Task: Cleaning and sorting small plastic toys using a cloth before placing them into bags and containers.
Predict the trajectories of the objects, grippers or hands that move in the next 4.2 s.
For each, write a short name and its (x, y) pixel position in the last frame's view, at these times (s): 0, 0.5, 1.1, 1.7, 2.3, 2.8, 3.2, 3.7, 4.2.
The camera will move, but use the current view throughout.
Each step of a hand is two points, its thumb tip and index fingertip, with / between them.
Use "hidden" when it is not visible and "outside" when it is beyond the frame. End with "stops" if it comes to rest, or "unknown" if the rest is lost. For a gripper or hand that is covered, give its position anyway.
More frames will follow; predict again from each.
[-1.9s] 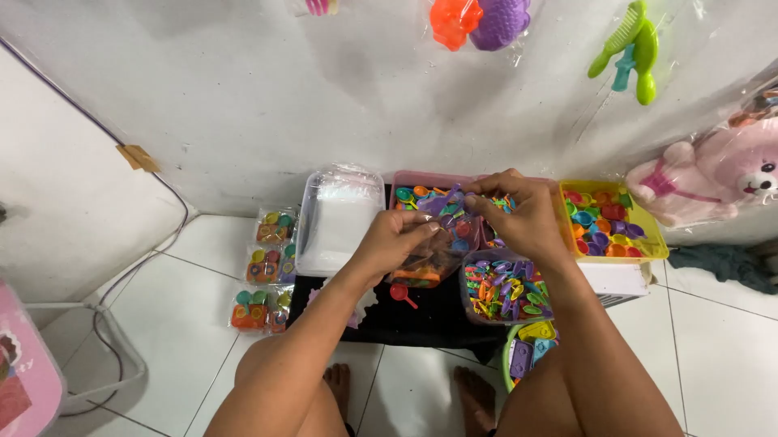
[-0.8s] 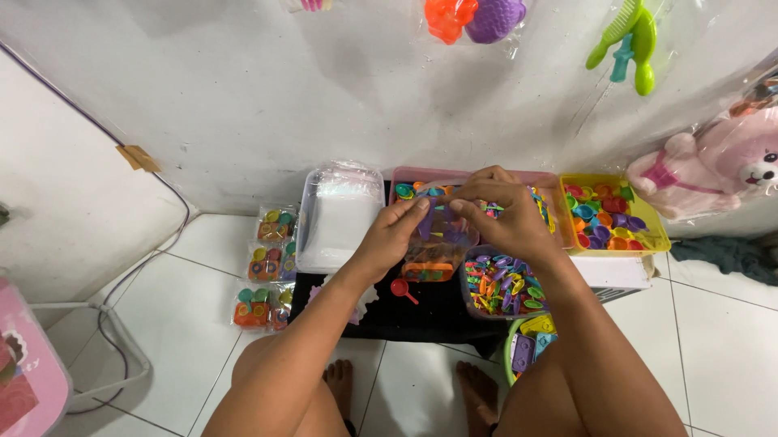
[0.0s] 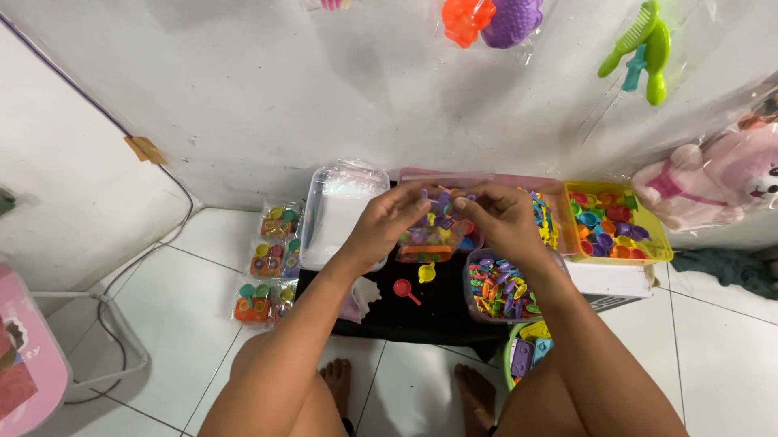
clear plastic bag with orange toy stove: (432, 222) (439, 232) (449, 235) (407, 185) (407, 186) (407, 197) (407, 200) (422, 194) (422, 203)
purple toy utensils: (435, 210) (439, 215) (449, 235) (417, 208) (415, 219) (415, 229) (414, 226) (422, 209) (418, 216)
left hand: (430, 201)/(435, 179) (449, 251)/(451, 241) (453, 248)/(454, 234) (409, 187)/(415, 184) (425, 190)/(420, 191) (429, 203)/(419, 199) (420, 194)/(416, 202) (409, 190)/(413, 191) (412, 195)/(410, 211)
right hand: (460, 204)/(457, 197) (470, 194)/(467, 188) (465, 200)/(465, 192) (444, 237)/(436, 219) (440, 239)/(432, 228) (438, 240)/(430, 225) (436, 247)/(428, 224) (438, 232)/(436, 213) (436, 237)/(438, 215)

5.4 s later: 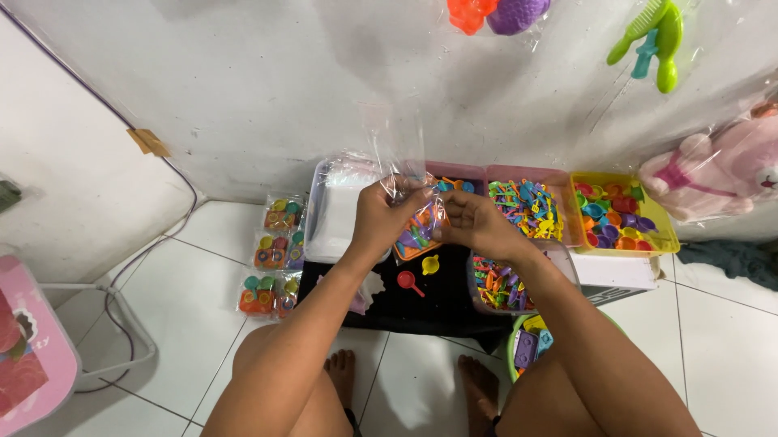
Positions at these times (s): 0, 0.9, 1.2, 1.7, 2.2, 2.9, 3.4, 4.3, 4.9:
clear plastic bag with orange toy stove: (410, 194) (431, 168) (437, 183) (443, 205) (454, 213) (443, 207) (437, 210) (394, 221) (402, 216)
purple toy utensils: (419, 226) (428, 219) (432, 220) (433, 228) (439, 241) hidden hidden hidden hidden
red toy frying pan: (407, 280) (407, 280) (407, 280) (407, 280) (407, 280) (407, 280) (407, 280) (396, 272) (454, 242)
left hand: (431, 196)/(424, 190) (430, 179)/(433, 195) (430, 184)/(434, 193) (434, 199)/(437, 205) (446, 222)/(442, 212) (450, 202)/(467, 200) (431, 203)/(442, 193) (385, 192)/(396, 182) (387, 209)/(391, 203)
right hand: (435, 236)/(430, 204) (459, 193)/(461, 193) (460, 190)/(467, 191) (474, 176)/(473, 176) (505, 164)/(506, 162) (436, 198)/(456, 160) (476, 186)/(486, 162) (407, 272)/(406, 268) (465, 243)/(459, 235)

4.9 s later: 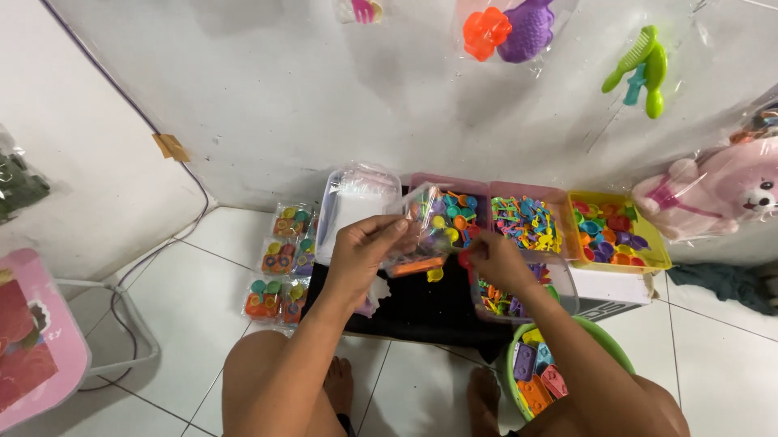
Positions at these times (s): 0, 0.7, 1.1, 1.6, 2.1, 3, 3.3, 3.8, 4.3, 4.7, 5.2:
clear plastic bag with orange toy stove: (419, 231) (460, 282) (465, 276) (459, 273) (467, 262) (440, 241) (435, 242) (422, 225) (441, 216) (462, 202) (466, 205)
red toy frying pan: (464, 259) (528, 232) (507, 240) (488, 255) (488, 250) (455, 237) (445, 248) (447, 251) (461, 252) (472, 242) (469, 244)
left hand: (406, 223)/(410, 218) (470, 273)/(472, 269) (466, 263)/(470, 261) (460, 260)/(464, 253) (463, 286)/(470, 277) (445, 251)/(441, 227) (442, 252)/(435, 232) (437, 245)/(433, 236) (445, 249)/(440, 229) (439, 264)/(443, 231) (444, 269)/(445, 236)
right hand: (472, 261)/(467, 252) (516, 234)/(525, 221) (497, 246)/(494, 235) (483, 255)/(485, 248) (490, 246)/(496, 243) (457, 288)/(454, 273) (454, 289)/(454, 275) (454, 289)/(459, 279) (461, 276)/(459, 262) (469, 258)/(466, 246) (474, 253)/(469, 249)

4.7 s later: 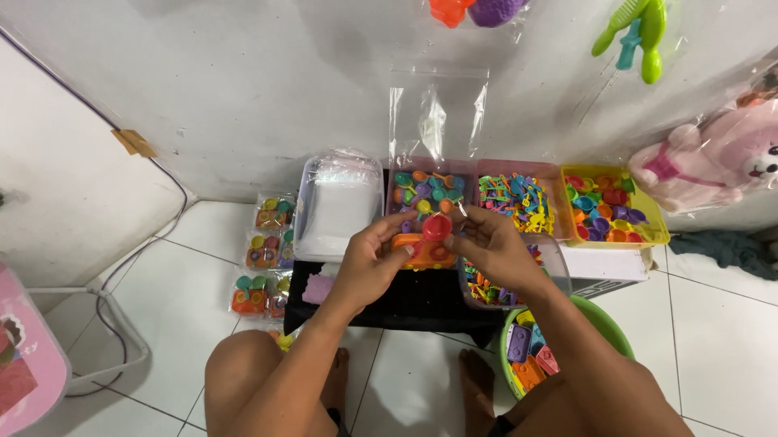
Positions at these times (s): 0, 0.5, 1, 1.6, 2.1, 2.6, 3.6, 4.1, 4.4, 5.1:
clear plastic bag with orange toy stove: (432, 182) (437, 185) (432, 185) (392, 186) (381, 193) (386, 203) (437, 275) (437, 265) (436, 260) (425, 241)
red toy frying pan: (436, 228) (435, 230) (416, 238) (374, 242) (369, 243) (370, 253) (415, 304) (414, 301) (413, 296) (409, 271)
yellow toy pot: hidden hidden hidden (416, 260) (424, 256) (432, 252) (469, 203) (459, 232) (455, 257) (446, 243)
left hand: (411, 251)/(414, 215) (417, 256)/(418, 220) (432, 254)/(422, 223) (379, 203)/(387, 195) (371, 200)/(378, 193) (377, 213)/(383, 207) (436, 271)/(441, 265) (434, 270)/(439, 261) (432, 263)/(439, 250) (419, 245)/(427, 232)
right hand: (442, 242)/(439, 230) (448, 236)/(443, 232) (437, 248)/(437, 238) (430, 259)/(422, 244) (417, 265)/(409, 258) (432, 247)/(433, 238) (462, 212)/(469, 202) (465, 216)/(470, 217) (460, 216)/(466, 217) (450, 235)/(450, 229)

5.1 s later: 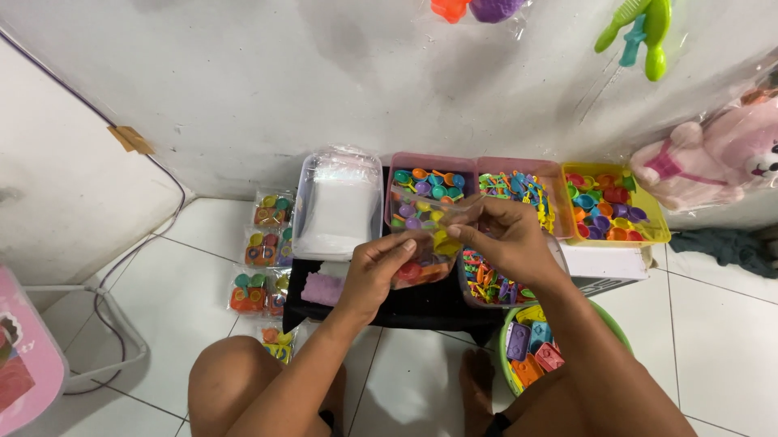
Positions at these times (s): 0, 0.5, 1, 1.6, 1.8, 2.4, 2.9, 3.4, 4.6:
clear plastic bag with orange toy stove: (425, 240) (420, 231) (420, 220) (411, 217) (410, 206) (419, 205) (418, 205) (415, 195) (427, 215)
red toy frying pan: (408, 271) (403, 267) (404, 263) (402, 262) (400, 255) (408, 250) (404, 240) hidden (409, 242)
yellow toy pot: (446, 243) (431, 253) (431, 246) (426, 239) (422, 234) (433, 233) (430, 227) (431, 219) (441, 236)
left hand: (419, 244)/(427, 232) (404, 227)/(414, 212) (419, 242)/(409, 203) (420, 239)/(412, 224) (416, 231)/(410, 218) (421, 223)/(421, 211) (404, 210)/(409, 208) (419, 215)/(416, 212) (415, 217)/(420, 211)
right hand: (450, 234)/(450, 229) (441, 254)/(438, 233) (435, 242)/(437, 237) (434, 225)/(429, 224) (432, 229)/(427, 222) (451, 213)/(450, 213) (435, 250)/(444, 191) (440, 233)/(436, 203) (462, 210)/(465, 207)

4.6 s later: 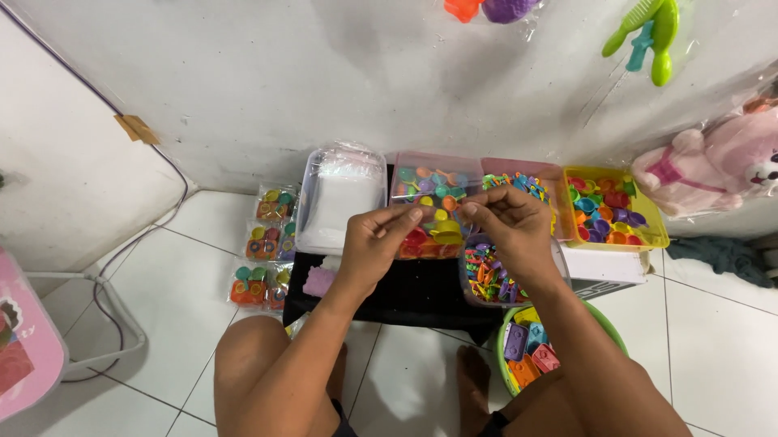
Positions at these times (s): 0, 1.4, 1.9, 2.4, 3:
clear plastic bag with orange toy stove: (433, 211) (435, 220) (437, 229) (431, 219) (414, 222)
red toy frying pan: (415, 237) (419, 226) (418, 230) (414, 222) (397, 214)
yellow toy pot: (446, 232) (449, 221) (454, 225) (450, 216) (435, 218)
left hand: (422, 212)/(427, 206) (409, 212)/(408, 206) (410, 210)/(404, 196) (404, 202)/(401, 191) (390, 178)/(393, 173)
right hand: (468, 207)/(471, 205) (465, 208)/(465, 201) (470, 201)/(479, 183) (470, 195)/(480, 177) (448, 241)/(450, 188)

